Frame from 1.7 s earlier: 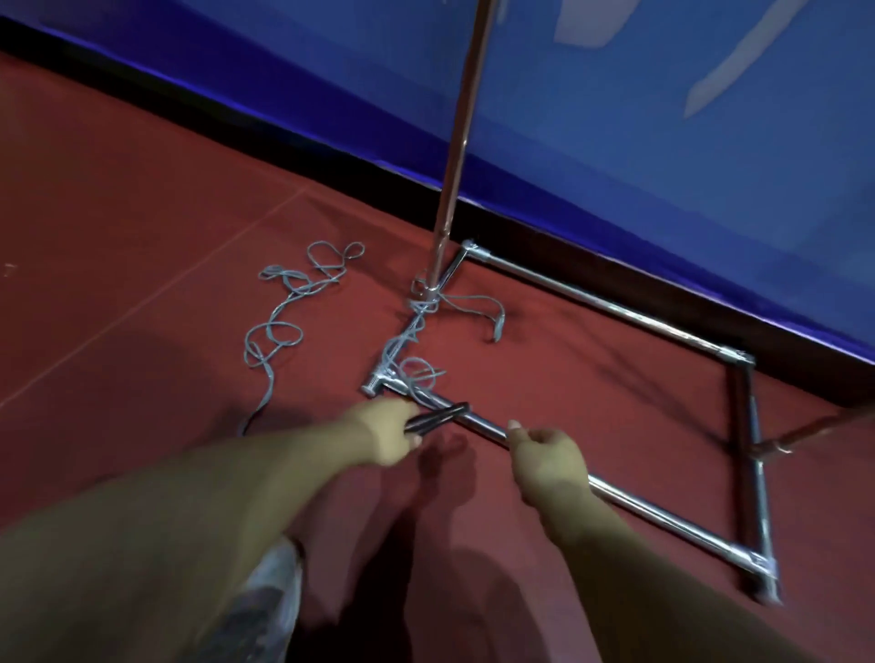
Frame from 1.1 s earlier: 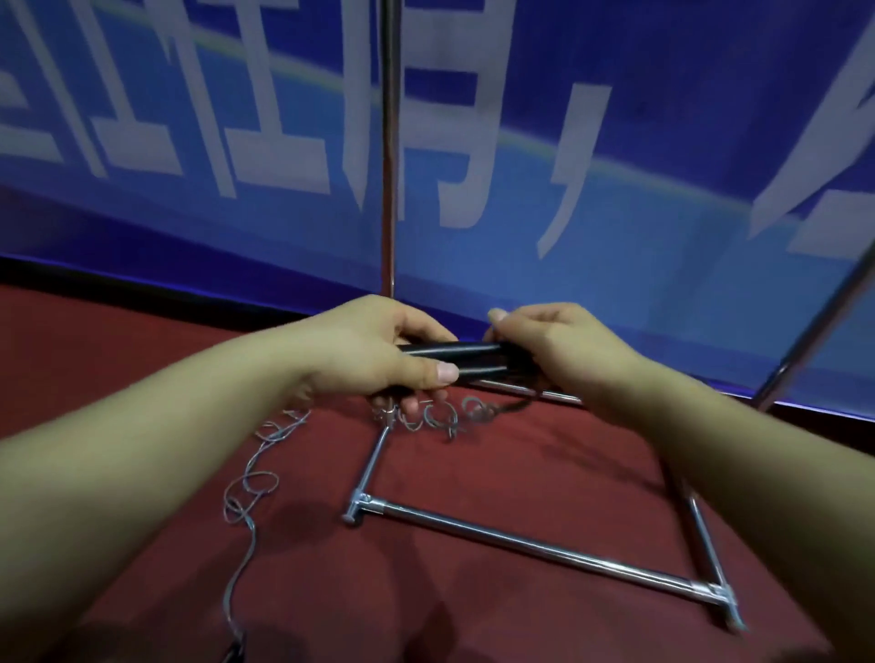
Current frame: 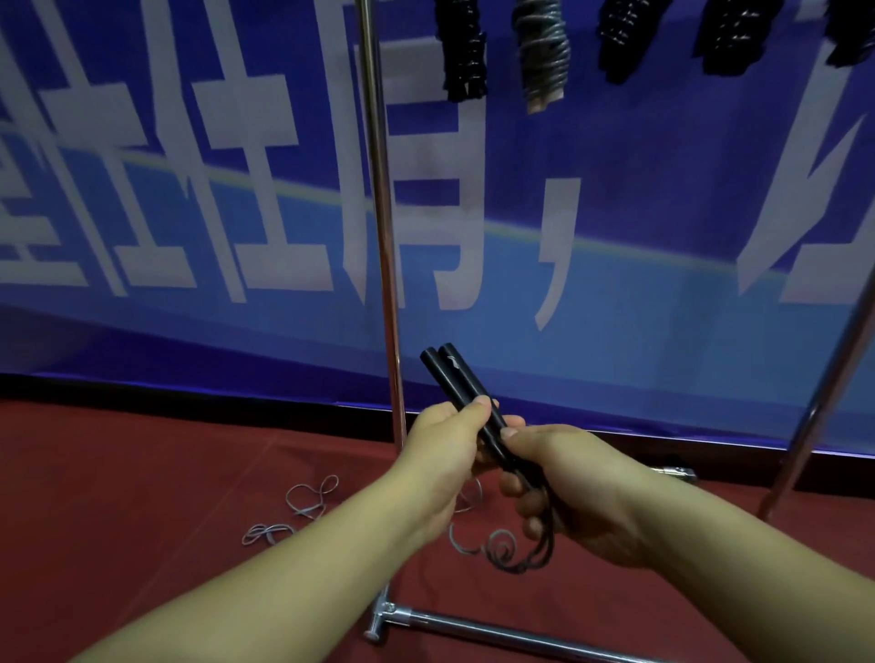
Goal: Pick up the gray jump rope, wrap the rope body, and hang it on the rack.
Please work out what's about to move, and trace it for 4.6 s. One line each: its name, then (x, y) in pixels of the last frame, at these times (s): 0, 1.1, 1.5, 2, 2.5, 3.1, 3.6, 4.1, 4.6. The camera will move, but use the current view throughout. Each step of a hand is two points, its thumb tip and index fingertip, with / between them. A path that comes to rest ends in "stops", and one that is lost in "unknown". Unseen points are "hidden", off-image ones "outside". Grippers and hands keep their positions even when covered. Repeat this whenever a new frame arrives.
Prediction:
gray jump rope with black handles: (479, 410) (399, 398) (534, 475) (533, 493) (535, 464) (516, 475) (524, 475) (464, 469) (494, 513)
left hand: (482, 398)/(498, 409) (408, 398)/(412, 414) (533, 500)/(522, 515) (527, 443)/(579, 502) (532, 474)/(555, 471) (496, 411)/(556, 489) (507, 485)/(504, 510) (447, 482)/(434, 508) (480, 521)/(451, 548)
right hand: (501, 430)/(476, 450) (570, 506)/(611, 513) (581, 405)/(562, 454) (576, 410)/(589, 455) (562, 405)/(567, 452) (559, 394)/(552, 445) (549, 428)/(563, 480) (572, 496)/(615, 514) (572, 432)/(597, 460)

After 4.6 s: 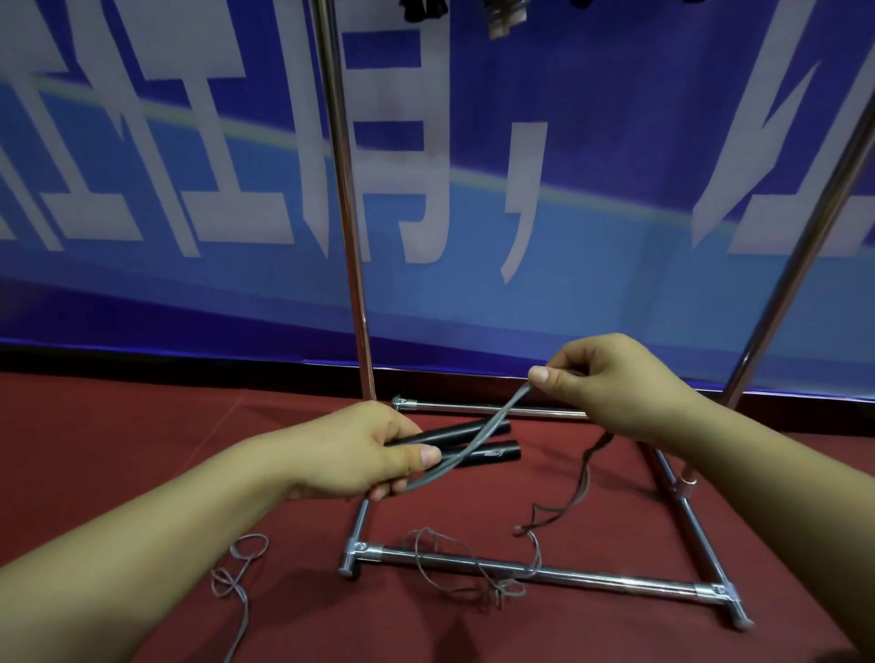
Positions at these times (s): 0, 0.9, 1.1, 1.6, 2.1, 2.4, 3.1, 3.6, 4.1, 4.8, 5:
gray jump rope with black handles: (455, 444) (445, 377) (431, 384) (455, 404) (442, 422) (470, 445) (502, 442) (485, 358) (440, 360) (434, 418) (460, 453)
left hand: (442, 452)/(414, 476) (427, 387)/(414, 420) (412, 392)/(401, 422) (435, 418)/(429, 415) (423, 437)/(417, 432) (452, 455)/(432, 461) (493, 462)/(459, 474) (477, 370)/(454, 412) (427, 371)/(414, 404) (429, 427)/(408, 443) (455, 462)/(441, 453)
right hand: (530, 368)/(552, 393) (509, 387)/(520, 421) (494, 407)/(497, 424) (506, 388)/(536, 419) (515, 402)/(525, 414) (514, 389)/(504, 380) (525, 384)/(541, 393) (513, 358)/(505, 387) (492, 402)/(493, 414) (496, 391)/(514, 413) (502, 391)/(514, 413)

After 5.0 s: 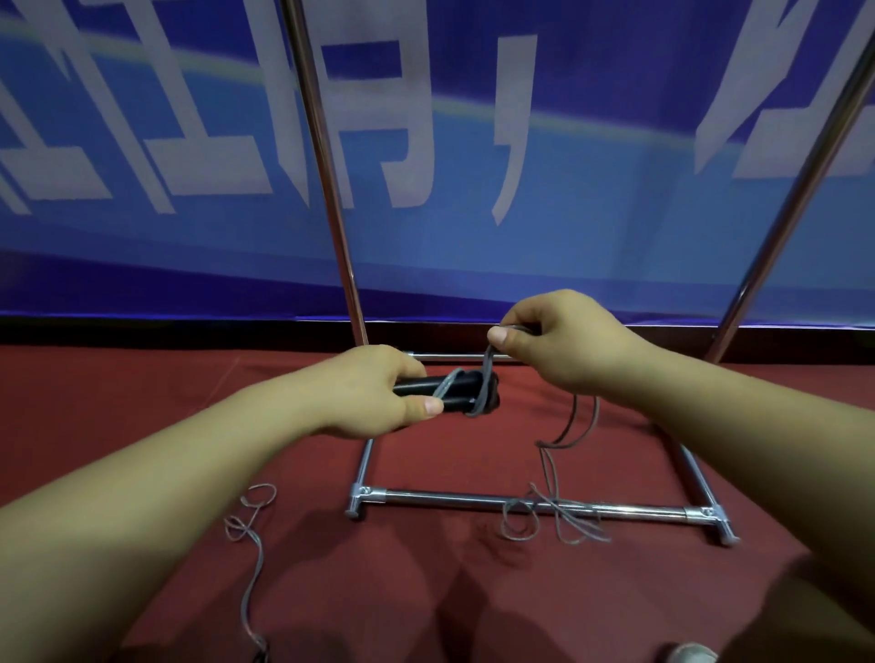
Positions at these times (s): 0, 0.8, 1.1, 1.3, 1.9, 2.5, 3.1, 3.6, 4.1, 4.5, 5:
gray jump rope with black handles: (448, 392) (498, 357) (479, 303) (462, 289) (454, 311) (438, 312) (423, 365) (463, 431) (497, 421) (485, 329) (444, 314)
left hand: (443, 400)/(431, 394) (478, 369)/(441, 390) (464, 319)/(442, 351) (448, 306)/(430, 340) (453, 326)/(435, 351) (430, 325)/(413, 349) (417, 371)/(393, 382) (446, 434)/(424, 432) (468, 425)/(434, 435) (473, 345)/(433, 372) (432, 325)/(419, 356)
right hand: (489, 328)/(503, 350) (516, 336)/(524, 343) (502, 323)/(497, 346) (490, 309)/(485, 340) (475, 300)/(477, 358) (475, 335)/(485, 367) (480, 372)/(498, 374) (474, 364)/(499, 369) (493, 364)/(525, 371) (492, 342)/(487, 372) (464, 379)/(464, 391)

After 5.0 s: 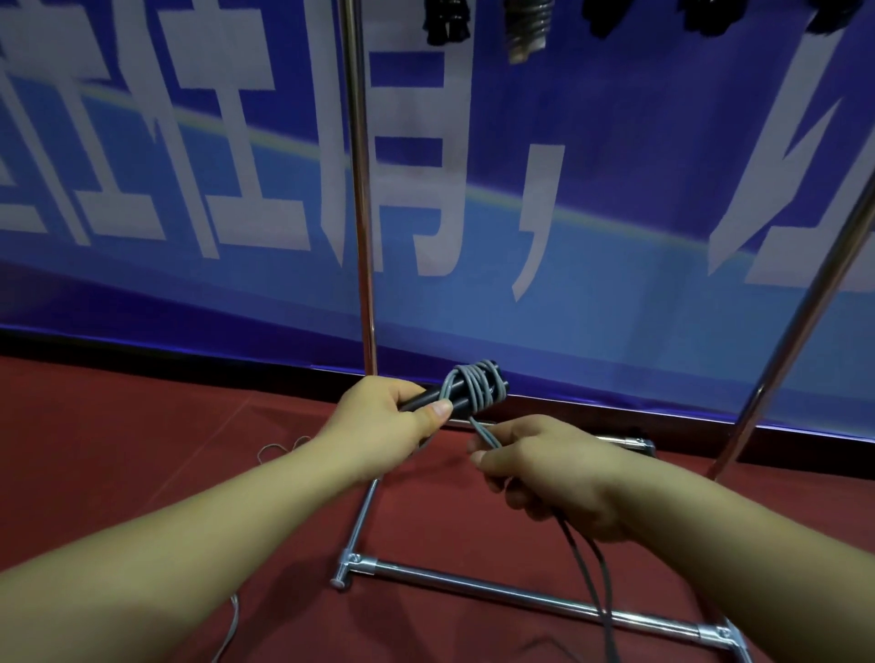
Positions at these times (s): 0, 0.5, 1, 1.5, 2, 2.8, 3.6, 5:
gray jump rope with black handles: (459, 391) (433, 404) (444, 451) (490, 504) (512, 441) (434, 377) (445, 421) (519, 445)
left hand: (446, 400)/(430, 428) (423, 410)/(410, 423) (434, 456)/(413, 461) (474, 508)/(459, 510) (484, 464)/(466, 477) (421, 398)/(416, 419) (432, 438)/(427, 432) (493, 473)/(457, 489)
right hand: (472, 459)/(471, 471) (464, 453)/(479, 474) (471, 444)/(485, 457) (498, 455)/(524, 442) (530, 451)/(509, 433) (480, 441)/(490, 457) (479, 423)/(478, 425) (538, 449)/(511, 431)

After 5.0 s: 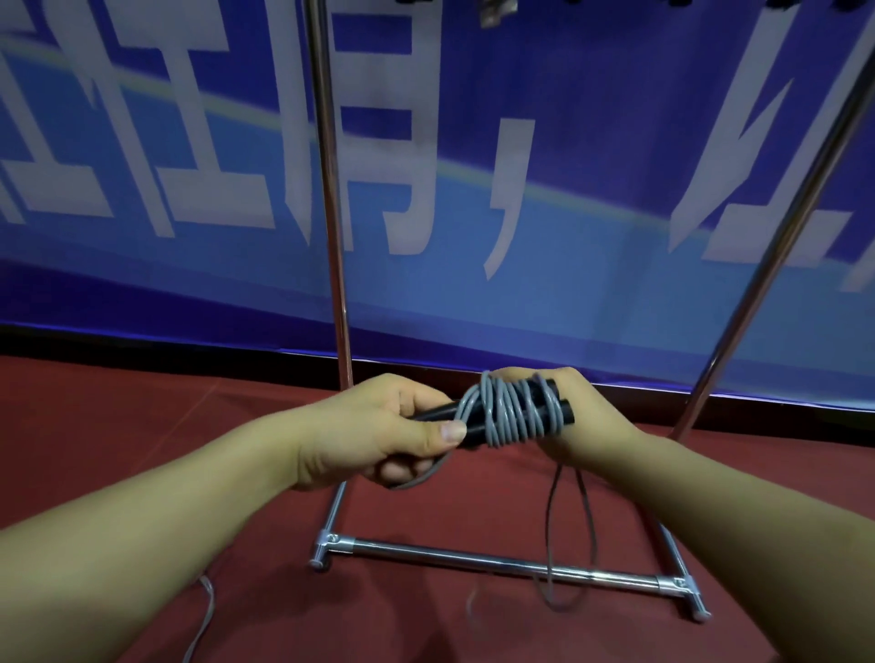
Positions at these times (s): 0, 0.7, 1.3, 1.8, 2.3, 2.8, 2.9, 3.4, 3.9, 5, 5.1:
gray jump rope with black handles: (495, 413) (436, 361) (451, 319) (448, 328) (436, 366) (420, 436) (418, 446) (436, 468) (485, 450) (371, 373) (384, 393)
left hand: (471, 440)/(436, 457) (424, 381)/(411, 408) (455, 337)/(439, 369) (448, 357)/(448, 383) (428, 392)/(416, 398) (408, 455)/(387, 454) (405, 463)/(387, 461) (420, 485)/(400, 489) (454, 469)/(437, 479) (363, 402)/(356, 406) (370, 421)/(365, 420)
right hand: (513, 417)/(487, 401) (449, 408)/(460, 436) (482, 370)/(461, 374) (485, 375)/(472, 389) (452, 375)/(466, 400) (451, 395)/(473, 414) (451, 396)/(459, 409) (439, 385)/(439, 389) (489, 378)/(487, 382) (421, 403)/(427, 413) (425, 396)/(424, 405)

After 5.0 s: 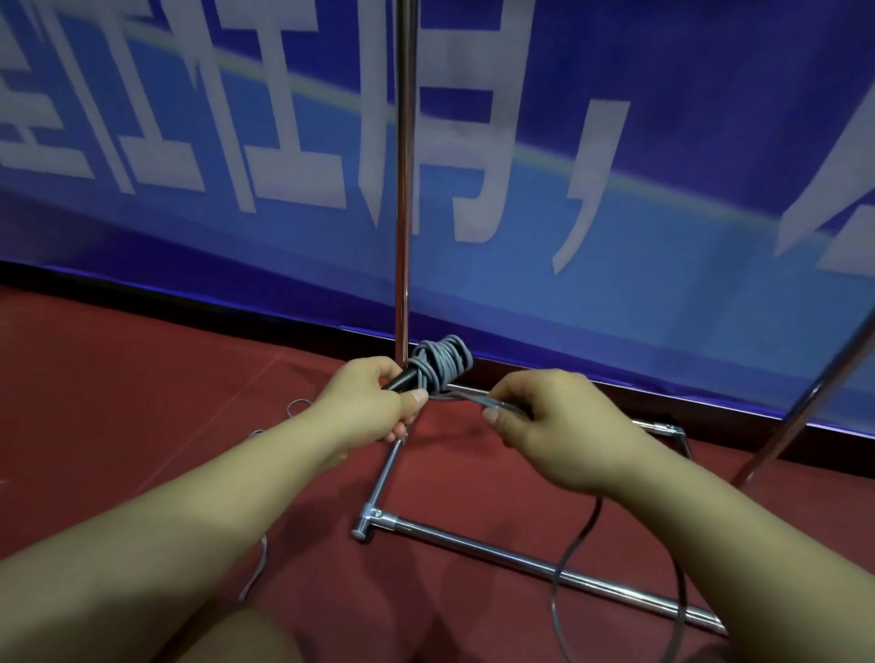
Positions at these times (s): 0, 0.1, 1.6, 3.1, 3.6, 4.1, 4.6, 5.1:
gray jump rope with black handles: (433, 366) (444, 387) (514, 501) (504, 368) (477, 383) (456, 372) (468, 388) (516, 480)
left hand: (421, 394)/(414, 397) (427, 414)/(422, 412) (478, 506)/(490, 507) (485, 398)/(479, 412) (459, 410)/(446, 414) (450, 398)/(441, 410) (457, 411)/(438, 415) (483, 477)/(478, 476)
right hand: (482, 404)/(487, 415) (487, 398)/(485, 406) (488, 385)/(479, 388) (523, 407)/(505, 436) (495, 426)/(513, 457) (491, 445)/(495, 459) (483, 430)/(493, 452) (493, 422)/(509, 425)

